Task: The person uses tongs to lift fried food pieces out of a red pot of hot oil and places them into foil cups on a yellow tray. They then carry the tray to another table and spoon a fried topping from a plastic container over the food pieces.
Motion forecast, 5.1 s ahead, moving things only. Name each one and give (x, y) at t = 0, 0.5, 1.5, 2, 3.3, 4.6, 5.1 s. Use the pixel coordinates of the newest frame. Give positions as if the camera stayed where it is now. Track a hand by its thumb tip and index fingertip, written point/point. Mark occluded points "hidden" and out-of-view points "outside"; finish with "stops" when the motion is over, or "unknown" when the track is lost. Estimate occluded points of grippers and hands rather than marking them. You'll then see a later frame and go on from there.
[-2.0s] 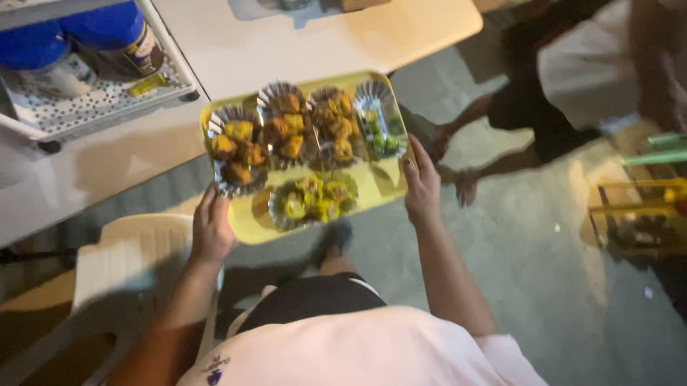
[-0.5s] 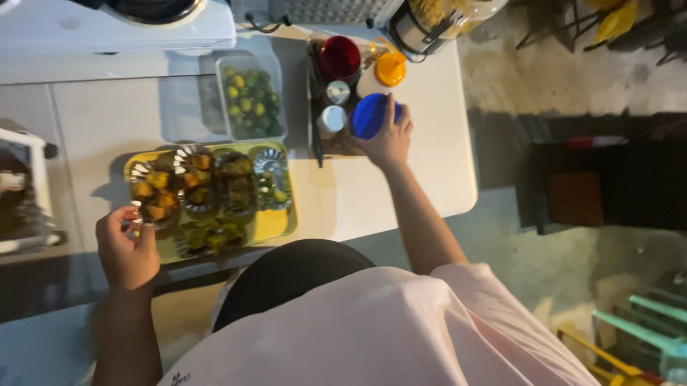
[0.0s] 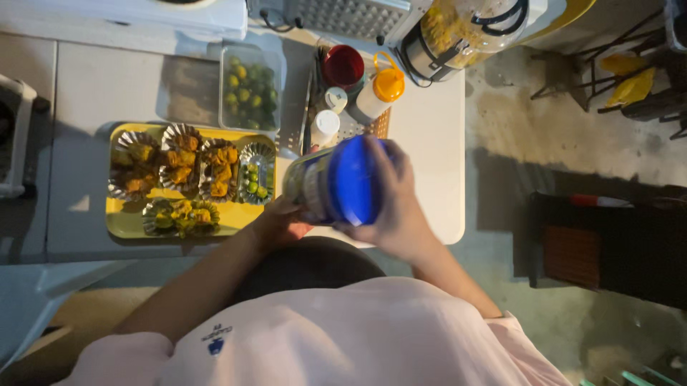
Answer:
plastic jar of fried topping: (320, 187) (308, 217) (346, 207) (347, 214) (250, 199) (116, 172) (106, 181)
blue jar lid: (357, 180) (344, 229) (391, 213) (389, 233) (408, 190) stops
white plastic spoon: hidden hidden hidden hidden (270, 206) (192, 159) (217, 155)
left hand: (294, 200)/(316, 159) (281, 210)/(321, 189) (326, 181)/(364, 191) (334, 204)/(364, 184) (188, 203)/(234, 170) (35, 193)/(102, 140) (31, 211)/(94, 149)
right hand: (342, 230)/(375, 143) (388, 274)/(332, 265) (394, 254)/(384, 208) (415, 275)/(357, 249) (316, 215)/(320, 196) (222, 153)/(218, 151) (251, 148)/(246, 147)

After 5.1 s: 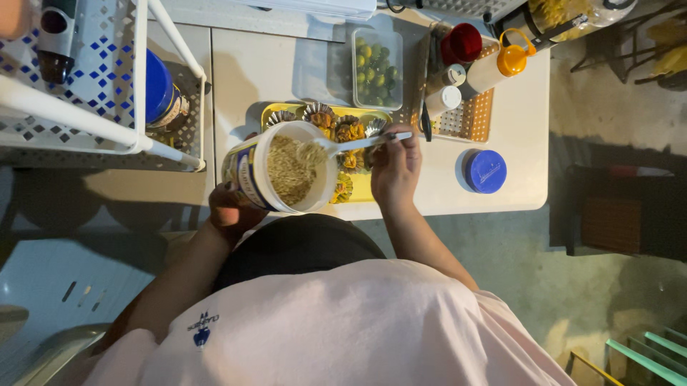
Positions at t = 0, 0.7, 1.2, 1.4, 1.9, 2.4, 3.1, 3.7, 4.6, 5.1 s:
plastic jar of fried topping: (280, 167) (269, 170) (260, 172) (262, 172) (264, 172) (263, 173) (255, 175) (242, 180) (255, 176) (262, 174)
white plastic spoon: (363, 143) (387, 155) (393, 154) (394, 150) (392, 137) (391, 152) (389, 150) (357, 129) (358, 126) (307, 172)
right hand: (393, 136)/(391, 135) (407, 153)/(404, 149) (412, 150)/(408, 147) (413, 146)/(410, 143) (413, 133)/(411, 129) (413, 146)/(409, 144) (410, 142)/(408, 140) (376, 114)/(374, 111) (374, 120)/(371, 115) (329, 161)/(324, 162)

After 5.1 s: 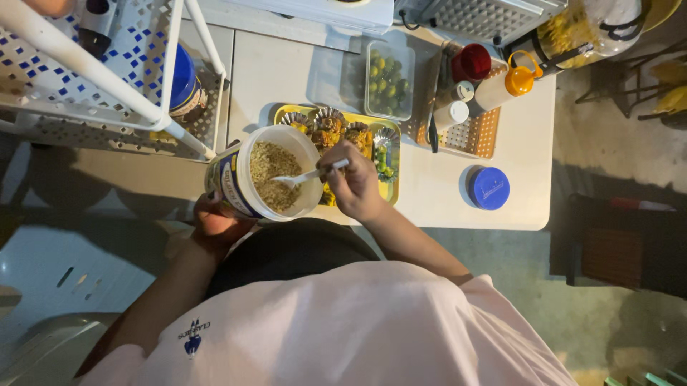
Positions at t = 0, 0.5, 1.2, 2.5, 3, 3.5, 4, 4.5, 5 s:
white plastic spoon: (310, 175) (330, 155) (329, 139) (334, 120) (324, 139) (323, 131) (324, 124) (324, 138) (353, 173)
right hand: (332, 166)/(327, 166) (362, 145)/(360, 142) (350, 122)/(346, 117) (350, 107)/(347, 103) (338, 120)/(338, 114) (338, 111)/(336, 107) (338, 105)/(336, 102) (339, 118)/(338, 114) (369, 164)/(367, 162)

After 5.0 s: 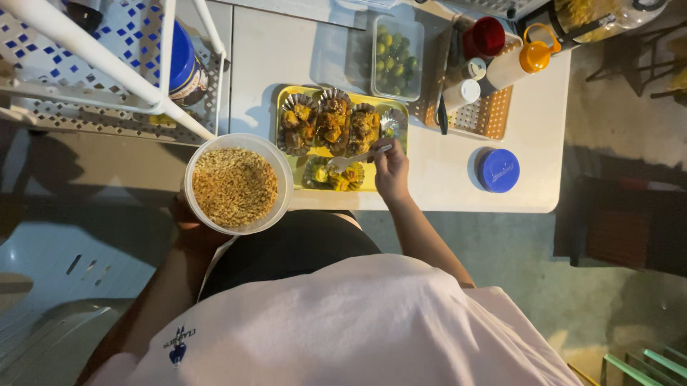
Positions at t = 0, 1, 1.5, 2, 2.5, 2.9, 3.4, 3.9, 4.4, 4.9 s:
plastic jar of fried topping: hidden hidden hidden (284, 172) (270, 171) (259, 173) (262, 170) (263, 172) (305, 169) (385, 165)
white plastic spoon: (360, 157) (371, 169) (320, 176) (328, 168) (378, 152) (387, 174) (389, 174) (359, 178) (326, 181) (400, 181)
right hand: (376, 147)/(374, 145) (382, 174)/(382, 171) (348, 180)/(346, 174) (354, 161)/(351, 160) (415, 147)/(413, 146) (409, 172)/(407, 169) (404, 175)/(403, 171) (370, 187)/(369, 183) (347, 185)/(355, 174) (473, 171)/(524, 145)

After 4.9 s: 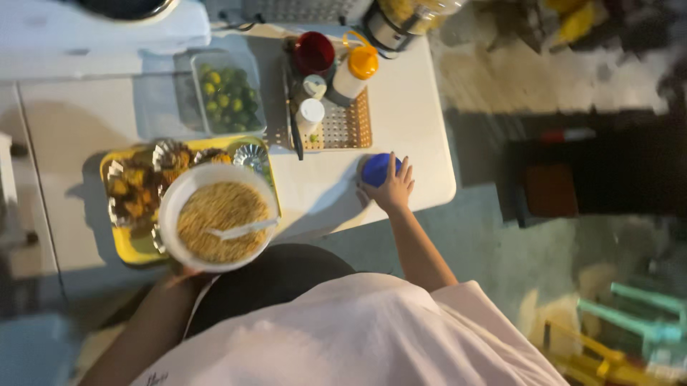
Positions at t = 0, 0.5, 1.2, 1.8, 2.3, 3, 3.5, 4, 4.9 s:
plastic jar of fried topping: (218, 218) (299, 201) (345, 169) (364, 168) (366, 172) (370, 147) (357, 118) stops
blue jar lid: (381, 170) (335, 188) (387, 156) (403, 159) (404, 165) (402, 130) (359, 105) (352, 110) (358, 111)
small red cup: (313, 53) (313, 53) (313, 53) (313, 53) (313, 53) (313, 53) (313, 53) (313, 53) (265, 55)
left hand: (183, 204)/(238, 182) (270, 165)/(316, 168) (316, 155)/(350, 146) (332, 164)/(362, 157) (334, 162)/(355, 145) (341, 138)/(367, 137) (273, 166)/(276, 145) (246, 170)/(255, 145) (165, 207)/(160, 175)
right hand: (358, 181)/(395, 145) (358, 234)/(328, 161) (385, 168)/(405, 125) (390, 169)/(403, 133) (390, 168)/(401, 104) (389, 169)/(406, 89) (339, 138)/(361, 77) (331, 136)/(358, 85) (272, 79)/(268, 71)

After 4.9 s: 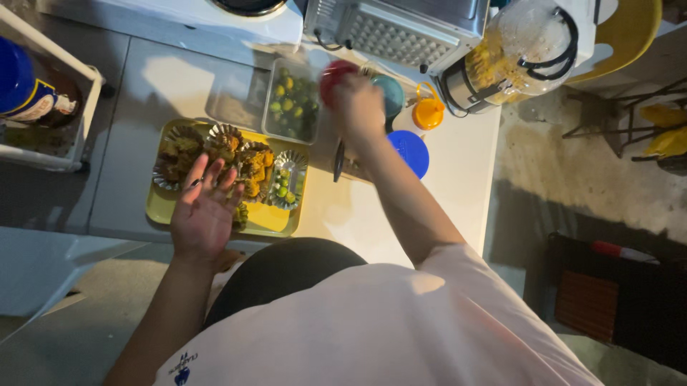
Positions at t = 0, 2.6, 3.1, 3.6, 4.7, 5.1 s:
small red cup: (337, 83) (438, 199) stops
teal-lidded container: (388, 94) hidden hidden (395, 97) (392, 99) (399, 81)
right hand: (335, 105)/(334, 97) (414, 233)/(436, 219) (416, 234)/(442, 220) (418, 236)/(439, 218) (426, 231)/(445, 216) (429, 234)/(452, 221)

